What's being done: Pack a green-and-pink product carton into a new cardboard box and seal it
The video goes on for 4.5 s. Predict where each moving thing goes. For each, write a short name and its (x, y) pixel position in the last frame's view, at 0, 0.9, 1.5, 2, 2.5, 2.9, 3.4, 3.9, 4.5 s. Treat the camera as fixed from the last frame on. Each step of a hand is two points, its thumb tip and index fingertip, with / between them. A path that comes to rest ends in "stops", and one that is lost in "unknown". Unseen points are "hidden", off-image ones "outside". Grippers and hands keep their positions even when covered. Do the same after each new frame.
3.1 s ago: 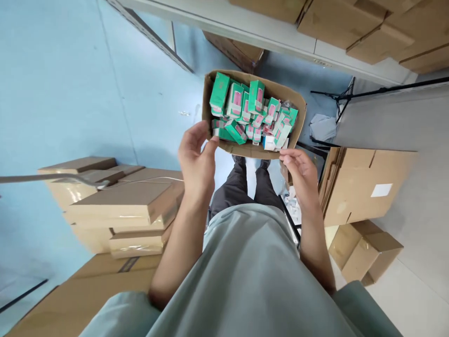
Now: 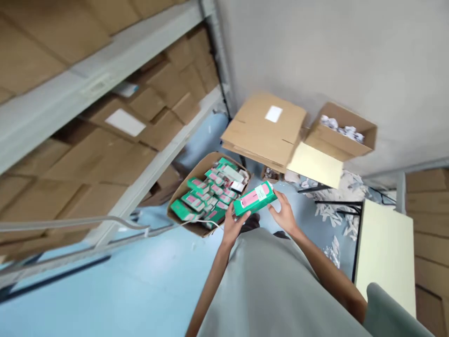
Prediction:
green-and-pink product carton: (254, 198) outside outside outside outside outside outside outside outside
left hand: (248, 211)/(237, 201) (433, 278)/(415, 255) outside outside/(443, 283) (435, 293)/(431, 277) outside/(446, 278) outside/(448, 257) outside/(445, 248) outside/(448, 264)
right hand: (269, 205)/(270, 190) outside (439, 297)/(431, 282) outside outside outside outside outside outside

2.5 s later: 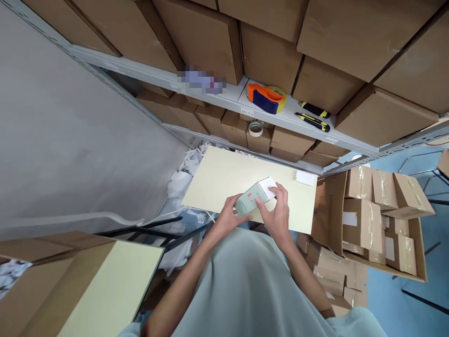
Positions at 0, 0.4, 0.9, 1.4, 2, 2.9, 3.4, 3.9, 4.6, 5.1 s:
green-and-pink product carton: (255, 197) (253, 193) (234, 183) (220, 180) (234, 185) (238, 179) (235, 186) (208, 200) (240, 166) (234, 179)
left hand: (250, 213)/(243, 195) (231, 210)/(236, 196) (202, 203)/(211, 192) (202, 206)/(202, 190) (215, 208)/(219, 193) (228, 204)/(220, 189) (211, 206)/(215, 196) (203, 173)/(216, 178) (208, 182)/(209, 173) (222, 203)/(221, 188)
right hand: (258, 198)/(266, 189) (268, 180)/(273, 177) (236, 166)/(245, 163) (212, 167)/(229, 156) (229, 171)/(243, 159) (240, 168)/(255, 155) (235, 169)/(244, 159) (191, 228)/(172, 227) (261, 156)/(263, 160) (230, 164)/(222, 173)

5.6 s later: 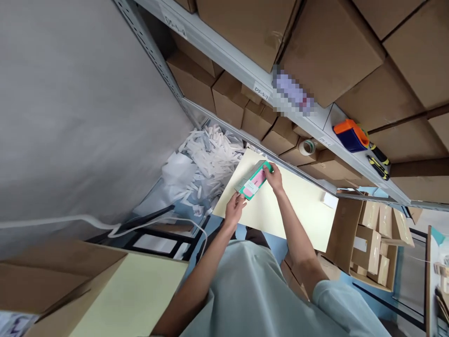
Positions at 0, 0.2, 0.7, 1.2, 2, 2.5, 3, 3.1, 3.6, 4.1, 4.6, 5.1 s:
green-and-pink product carton: (255, 180) (250, 174) (249, 170) stops
brown cardboard box with white label: hidden hidden hidden outside outside outside outside outside outside hidden outside (301, 272)
left hand: (246, 192)/(244, 191) (247, 187)/(245, 189) (235, 193)/(230, 192) (184, 279)/(184, 277) outside outside outside outside outside unknown
right hand: (264, 165)/(265, 164) (251, 158)/(255, 155) (255, 171)/(262, 162) (220, 271)/(217, 233) outside outside outside outside outside unknown

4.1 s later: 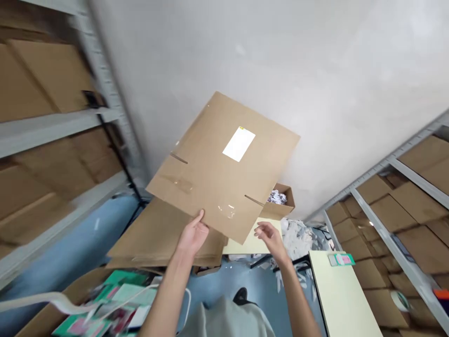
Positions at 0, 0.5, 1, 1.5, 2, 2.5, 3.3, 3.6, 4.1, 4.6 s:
brown cardboard box with white label: (224, 167) (314, 207) (391, 312) outside outside outside outside (430, 336) outside (429, 335)
left hand: (203, 213)/(199, 211) (297, 227)/(296, 225) (370, 279)/(359, 274) (389, 295)/(382, 287) unknown
right hand: (257, 230)/(257, 227) (412, 311)/(408, 312) outside outside outside outside outside outside outside outside

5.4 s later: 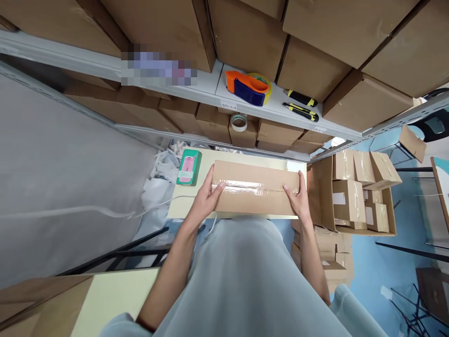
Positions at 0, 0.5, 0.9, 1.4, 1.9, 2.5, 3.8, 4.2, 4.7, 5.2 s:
brown cardboard box with white label: (255, 188) (255, 188) (256, 191) (243, 189) (250, 193) (248, 189) stops
orange-and-blue tape dispenser: (248, 88) (248, 88) (248, 88) (248, 88) (248, 88) (240, 82) (260, 200) (268, 214) (275, 226) (295, 184)
left hand: (224, 181)/(215, 162) (220, 180)/(214, 164) (245, 174)/(245, 154) (245, 173)/(250, 156) (244, 168)/(247, 152) (242, 123)/(232, 99) (188, 234)/(186, 209) (198, 260)/(209, 264) (149, 246)/(162, 249) (168, 199)/(189, 199)
right hand: (285, 184)/(299, 169) (286, 184)/(298, 170) (285, 183)/(297, 169) (281, 158)/(299, 140) (233, 109)/(242, 85) (238, 93)/(242, 84) (250, 223)/(259, 224) (263, 228)/(260, 233) (268, 259)/(280, 245) (285, 203)/(298, 200)

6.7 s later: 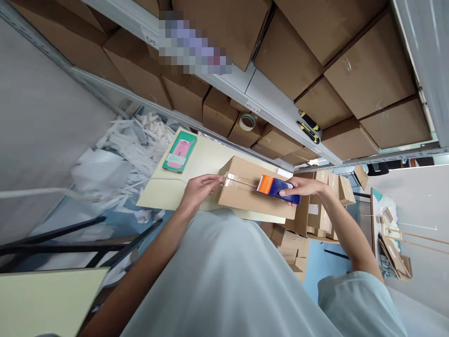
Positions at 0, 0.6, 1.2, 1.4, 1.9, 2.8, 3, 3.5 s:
orange-and-blue tape dispenser: (279, 188) (285, 191) (312, 201) (325, 207) (331, 211) (316, 209) (318, 210) (309, 204)
left hand: (226, 178)/(222, 179) (237, 175)/(230, 169) (240, 176)/(235, 174) (238, 175)/(231, 174) (232, 175)/(230, 178) (234, 176)/(232, 182) (232, 177)/(233, 183) unknown
right hand: (280, 196)/(288, 201) (284, 200)/(289, 204) (311, 211)/(311, 210) (325, 214)/(328, 214) (332, 216)/(336, 220) (316, 213)/(318, 211) (313, 213)/(316, 216) (303, 210)/(308, 211)

